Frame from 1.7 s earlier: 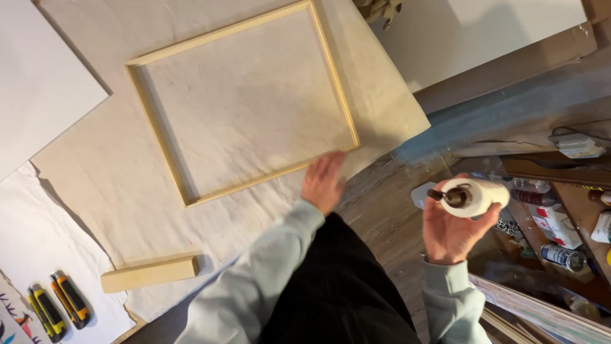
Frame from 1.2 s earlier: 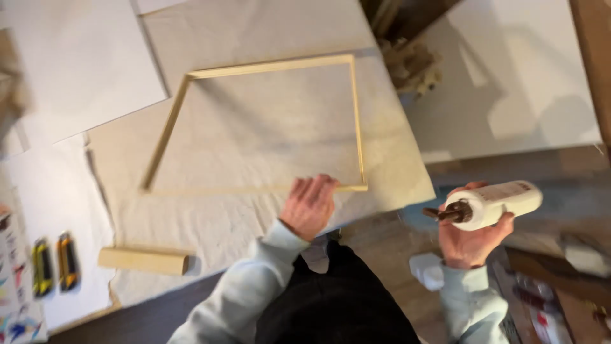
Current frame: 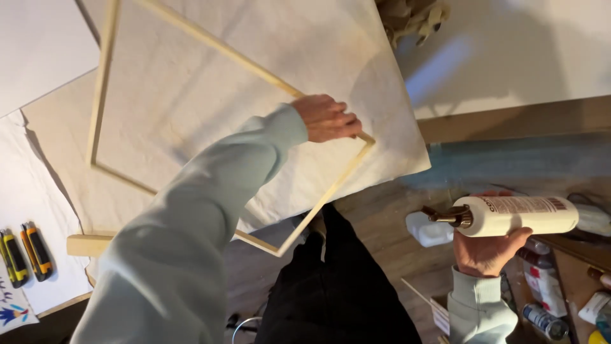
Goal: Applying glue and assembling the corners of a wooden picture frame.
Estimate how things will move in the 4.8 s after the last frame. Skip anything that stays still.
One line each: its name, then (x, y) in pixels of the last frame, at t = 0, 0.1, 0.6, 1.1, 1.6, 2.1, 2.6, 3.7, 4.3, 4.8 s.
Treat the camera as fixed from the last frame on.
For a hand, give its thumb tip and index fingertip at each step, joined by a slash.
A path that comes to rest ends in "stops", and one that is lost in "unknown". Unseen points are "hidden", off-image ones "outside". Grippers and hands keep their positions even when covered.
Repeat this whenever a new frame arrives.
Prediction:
rectangular wooden picture frame: (227, 119) (232, 107) (260, 99) (263, 94) (272, 131) (274, 155) (273, 155) (274, 154) (273, 154) (293, 134)
white glue bottle with brown nozzle: (511, 216) (512, 214) (491, 199) (474, 199) (446, 196) (429, 204) (427, 206) (424, 207) (427, 209) (499, 209)
left hand: (354, 137)/(345, 123) (359, 149)/(352, 135) (344, 178)/(343, 174) (334, 193)/(345, 180) (309, 216)/(309, 199) (306, 209)/(309, 195) (307, 209)/(309, 194) (311, 215)/(310, 195) (311, 217)/(309, 196) (234, 190)/(236, 180)
right hand: (528, 237)/(503, 201) (526, 233)/(503, 198) (489, 214)/(482, 184) (474, 209)/(465, 182) (423, 203)/(447, 180) (402, 208)/(431, 180) (394, 208)/(425, 185) (389, 207)/(418, 182) (395, 212)/(423, 185) (506, 212)/(504, 204)

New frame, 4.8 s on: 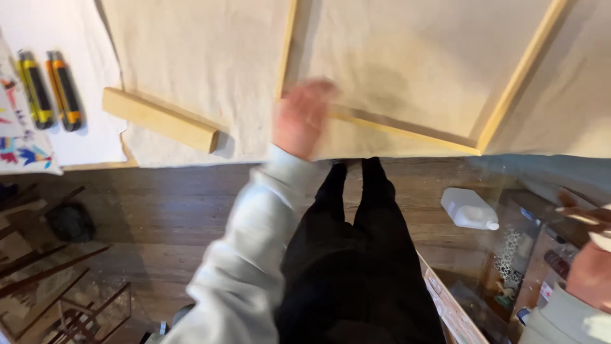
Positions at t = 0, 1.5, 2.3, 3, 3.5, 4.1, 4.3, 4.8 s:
rectangular wooden picture frame: (411, 48) (449, 78) (454, 78) (461, 63) (462, 13) (445, 19) (409, 33) (414, 77)
white glue bottle with brown nozzle: (600, 225) (568, 209) (564, 210) (581, 232) outside (601, 242) (608, 239) (529, 217)
left hand: (316, 101)/(325, 87) (379, 111)/(386, 86) (382, 110)/(389, 85) (368, 94)/(381, 70) (332, 61)/(331, 47) (442, 110)/(449, 93) (485, 92)/(488, 74) (364, 150)/(371, 127)
right hand: (609, 231)/(608, 221) (507, 191)/(571, 171) (494, 193)/(565, 173) (500, 214)/(570, 193) outside outside (598, 258)/outside (473, 208)/(525, 186)

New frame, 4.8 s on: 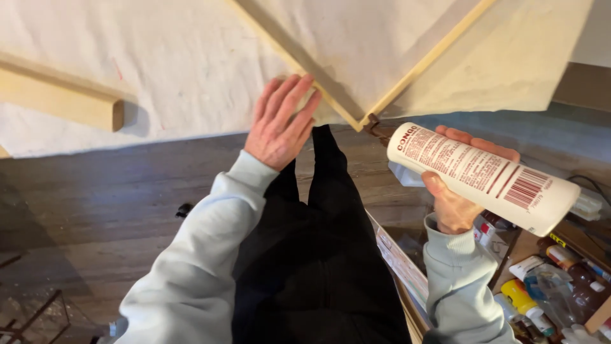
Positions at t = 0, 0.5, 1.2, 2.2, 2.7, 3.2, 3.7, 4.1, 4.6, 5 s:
rectangular wooden picture frame: (363, 29) (370, 37) (369, 34) outside stops
white glue bottle with brown nozzle: (480, 177) (476, 182) (471, 181) (497, 148) (202, 83) (72, 58) (46, 43) outside outside outside
left hand: (312, 117)/(319, 89) (314, 119)/(322, 89) (316, 117)/(321, 88) (336, 189)/(324, 128) (63, 182)/outside outside outside outside outside unknown
right hand: (428, 173)/(476, 146) (414, 175)/(469, 149) (409, 170)/(463, 148) (525, 169)/(488, 116) (220, 62)/(185, 66) (74, 23)/(72, 42) (49, 4)/(52, 31) (20, 5)/outside (301, 146)/(286, 154) (360, 161)/(376, 130)

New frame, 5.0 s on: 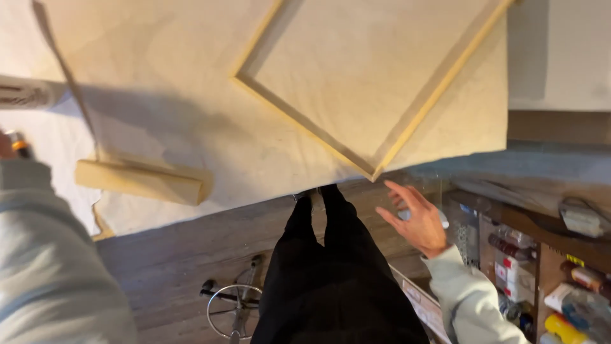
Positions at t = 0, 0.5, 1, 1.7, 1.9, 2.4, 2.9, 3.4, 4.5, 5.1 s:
rectangular wooden picture frame: (377, 48) (377, 48) (354, 114) (356, 119) (357, 122) (360, 124) (356, 121) (341, 55) (312, 111) (316, 114)
right hand: (380, 206)/(388, 181) (370, 212)/(379, 175) (370, 212)/(376, 176) (374, 212)/(382, 182) (370, 208)/(381, 175) (371, 208)/(379, 175) (389, 219)/(389, 198) (428, 230)/(440, 206) (401, 198)/(403, 169) (403, 199)/(400, 172)

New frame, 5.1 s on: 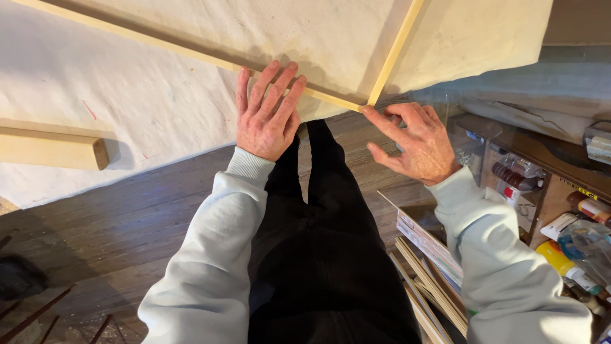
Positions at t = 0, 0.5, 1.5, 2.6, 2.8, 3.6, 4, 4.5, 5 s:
rectangular wooden picture frame: (239, 27) (231, 20) outside (222, 26) (224, 24) (215, 13) (212, 7) (221, 12) (221, 12)
left hand: (287, 105)/(300, 78) (290, 107)/(301, 80) (261, 115)/(279, 91) (256, 103)/(265, 80) (258, 102)/(266, 79) (353, 115)/(349, 91) (346, 120)/(336, 111) (336, 125)/(333, 106) (337, 126)/(336, 104)
right hand: (371, 144)/(366, 110) (398, 169)/(393, 139) (418, 159)/(427, 122) (367, 122)/(354, 94) (371, 124)/(358, 100) (362, 130)/(393, 62) (366, 128)/(399, 59) (359, 135)/(365, 75) (374, 134)/(378, 79)

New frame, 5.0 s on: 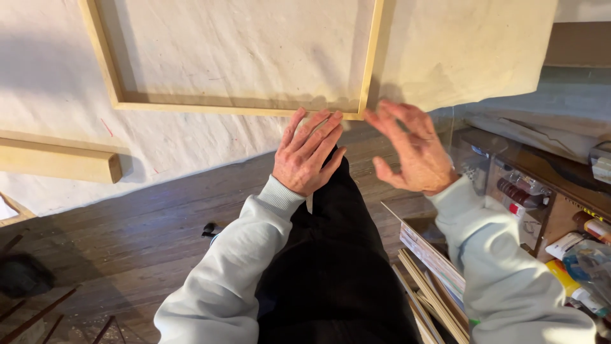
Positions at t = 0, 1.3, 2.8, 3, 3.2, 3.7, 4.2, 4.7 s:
rectangular wooden picture frame: (234, 40) outside (235, 38) (234, 39) (235, 41) (232, 40) (233, 43) (234, 57)
left hand: (340, 147)/(339, 127) (305, 130)/(310, 105) (334, 124)/(330, 108) (334, 123)/(331, 108) (336, 121)/(331, 108) (342, 121)/(343, 106) (326, 123)/(325, 103) (326, 120)/(325, 102)
right hand: (376, 155)/(380, 106) (468, 245)/(441, 187) (363, 148)/(399, 101) (363, 148)/(399, 103) (359, 147)/(390, 103) (355, 140)/(392, 93) (364, 150)/(374, 120) (366, 149)/(362, 117)

